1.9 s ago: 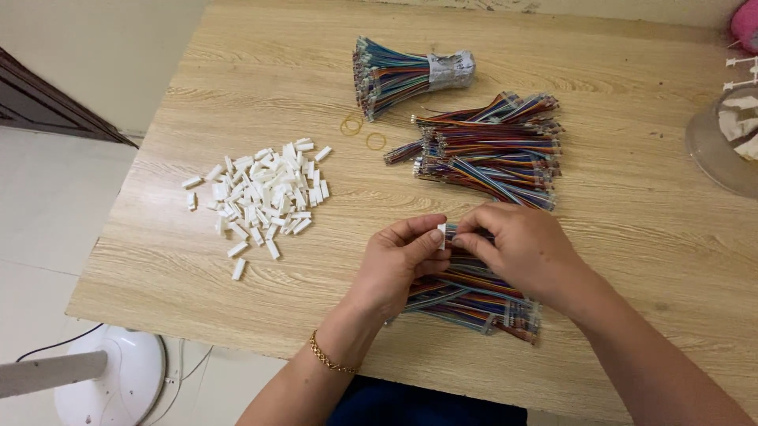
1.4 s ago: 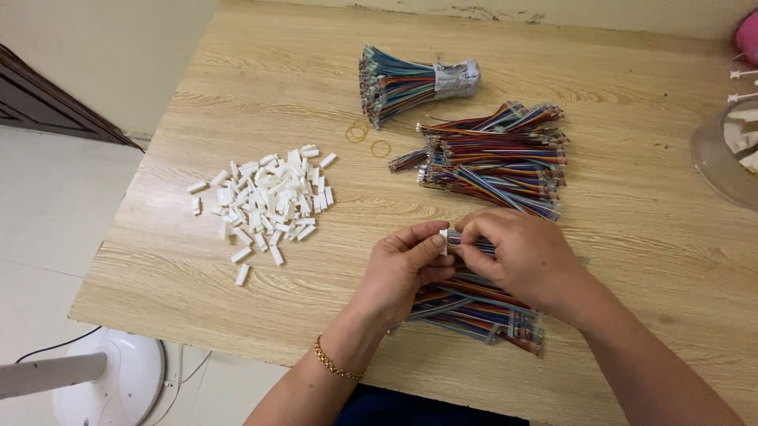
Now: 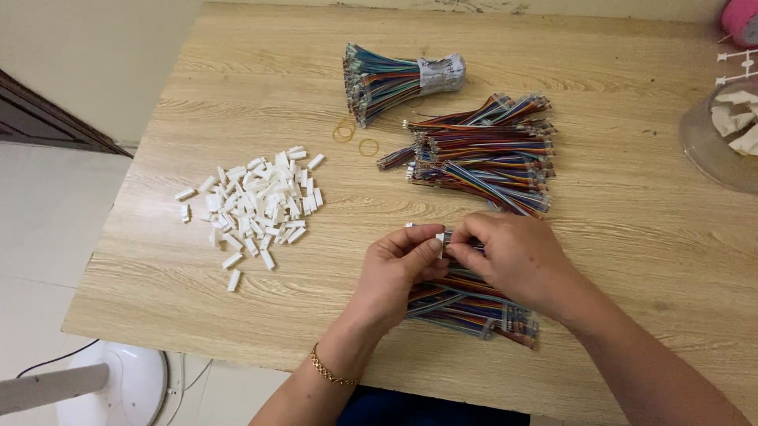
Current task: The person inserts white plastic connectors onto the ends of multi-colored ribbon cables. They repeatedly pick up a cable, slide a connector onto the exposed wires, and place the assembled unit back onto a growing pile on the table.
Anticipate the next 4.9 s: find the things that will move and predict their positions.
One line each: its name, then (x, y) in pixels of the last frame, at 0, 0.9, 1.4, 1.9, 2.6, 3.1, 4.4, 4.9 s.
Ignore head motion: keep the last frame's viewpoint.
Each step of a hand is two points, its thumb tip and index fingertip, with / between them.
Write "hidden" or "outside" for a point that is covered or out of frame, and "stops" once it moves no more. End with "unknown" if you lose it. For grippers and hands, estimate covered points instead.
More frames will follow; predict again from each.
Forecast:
multicolored ribbon cable: (464, 241) (449, 239) (439, 238) (432, 243) (429, 245) (437, 235) (481, 253) (475, 273)
white plastic connector: (439, 245) (435, 241) (428, 241) (421, 248) (418, 244) (390, 228) hidden hidden
multicolored ribbon cable: (493, 188) (493, 188) (493, 188) (493, 188) (493, 188) hidden (500, 192) (524, 171)
left hand: (436, 242)/(442, 231) (432, 244)/(440, 234) (426, 247)/(434, 238) (417, 248)/(427, 238) (416, 244)/(424, 236) (388, 226)/(395, 216) (452, 293)/(437, 243) (469, 258)/(471, 240)
right hand: (455, 254)/(465, 244) (449, 252)/(451, 257) (437, 251)/(445, 255) (435, 249)/(437, 252) (429, 250)/(432, 253) (457, 226)/(455, 219) (531, 223)/(548, 203) (572, 204)/(584, 190)

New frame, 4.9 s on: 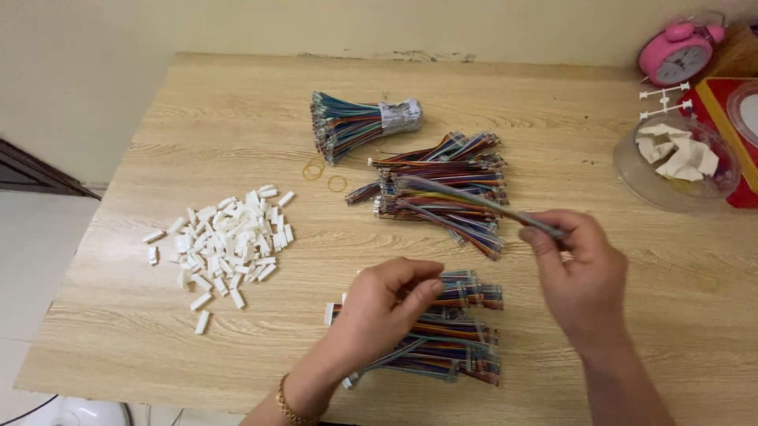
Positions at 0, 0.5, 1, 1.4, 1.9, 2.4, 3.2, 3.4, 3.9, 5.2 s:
multicolored ribbon cable: (483, 204) (399, 251) (396, 252) (395, 248) (394, 253) (407, 250) (420, 248) (411, 246) (424, 241) (429, 238)
left hand: (438, 287)/(439, 269) (427, 255)/(440, 255) (435, 266)/(445, 256) (428, 254)/(440, 251) (426, 255)/(439, 249) (383, 237)/(402, 234) (450, 255)/(461, 255) (430, 248)/(439, 251) (358, 224)/(370, 219) (395, 225)/(405, 218)
right hand: (529, 233)/(539, 219) (450, 269)/(452, 259) (457, 267)/(449, 259) (460, 259)/(454, 254) (460, 256)/(449, 253) (481, 258)/(473, 254) (481, 261)/(477, 254) (476, 259)/(470, 254) (497, 245)/(488, 241) (413, 238)/(411, 225)

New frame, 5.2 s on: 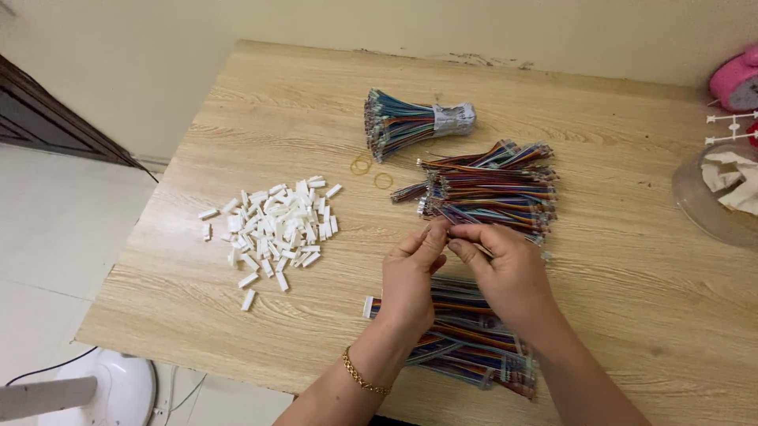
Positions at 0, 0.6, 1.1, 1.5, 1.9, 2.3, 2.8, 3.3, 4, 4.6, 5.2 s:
multicolored ribbon cable: (474, 243) (490, 250) (489, 252) (489, 255) (501, 288) (492, 279) (472, 258) (455, 253) (449, 241) stops
left hand: (438, 227)/(447, 221) (452, 238)/(462, 230) (452, 239)/(463, 232) (455, 238)/(467, 235) (449, 235)/(463, 233) (446, 232)/(460, 229) (441, 229)/(456, 226) (445, 230)/(462, 228) (431, 236)/(441, 248) (433, 239)/(439, 241) (431, 238)/(438, 248)
right hand: (457, 241)/(454, 228) (466, 248)/(460, 240) (463, 251)/(458, 243) (466, 253)/(456, 251) (468, 250)/(461, 258) (475, 238)/(464, 243) (475, 239)/(473, 222) (457, 243)/(448, 242) (451, 247)/(448, 253) stops

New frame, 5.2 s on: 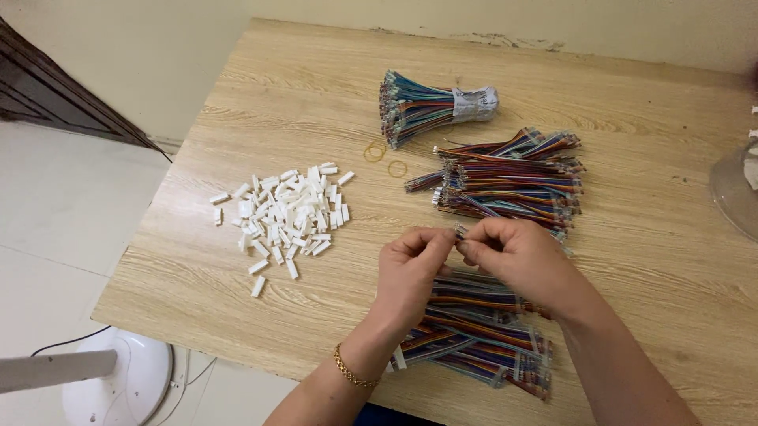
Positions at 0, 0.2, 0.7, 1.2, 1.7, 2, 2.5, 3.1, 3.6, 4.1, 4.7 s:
multicolored ribbon cable: (462, 234) (459, 234) (467, 232) (466, 231) (470, 237) (472, 237) (473, 241) (474, 240) (472, 247) stops
left hand: (447, 232)/(454, 242) (446, 232)/(454, 241) (372, 184)/(367, 181) (389, 184)/(379, 177) (437, 241)/(445, 234) (452, 248)/(464, 230) (459, 254)/(468, 230) (442, 240)/(452, 223) (447, 240)/(462, 225) (449, 242)/(464, 228) (455, 247)/(466, 231)
right hand: (465, 245)/(464, 251) (465, 247)/(461, 248) (472, 238)/(471, 248) (472, 237)/(470, 246) (476, 243)/(472, 251) (475, 246)/(471, 254) (477, 248)/(473, 257) (479, 248)/(477, 258) (478, 256)/(483, 269) (479, 258)/(484, 270) (481, 261)/(491, 273)

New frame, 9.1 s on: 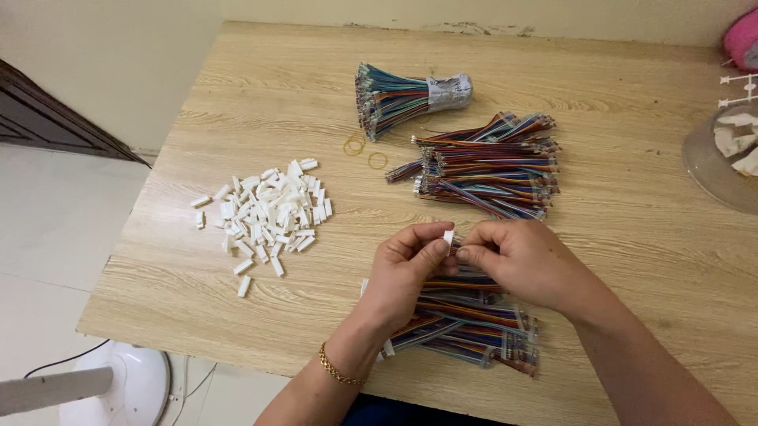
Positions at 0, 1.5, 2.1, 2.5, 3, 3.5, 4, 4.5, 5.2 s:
multicolored ribbon cable: (459, 245) (447, 232) (452, 233) (452, 232) (452, 231) (440, 229) (465, 223) (470, 237) (468, 233)
white plastic connector: (449, 240) (433, 229) (400, 224) (391, 229) (393, 240) (395, 250) (396, 260) (401, 259) hidden
left hand: (443, 244)/(451, 228) (428, 234)/(435, 219) (398, 226)/(402, 211) (388, 227)/(391, 214) (438, 240)/(431, 229) (456, 235)/(459, 234) (406, 205)/(416, 210) (418, 214)/(422, 217) (456, 229)/(461, 228)
right hand: (461, 252)/(463, 257) (443, 250)/(453, 249) (489, 252)/(495, 253) (507, 236)/(499, 239) (489, 239)/(481, 244) (478, 240)/(468, 241) (525, 220)/(512, 228) (534, 228)/(523, 243) (470, 237)/(465, 237)

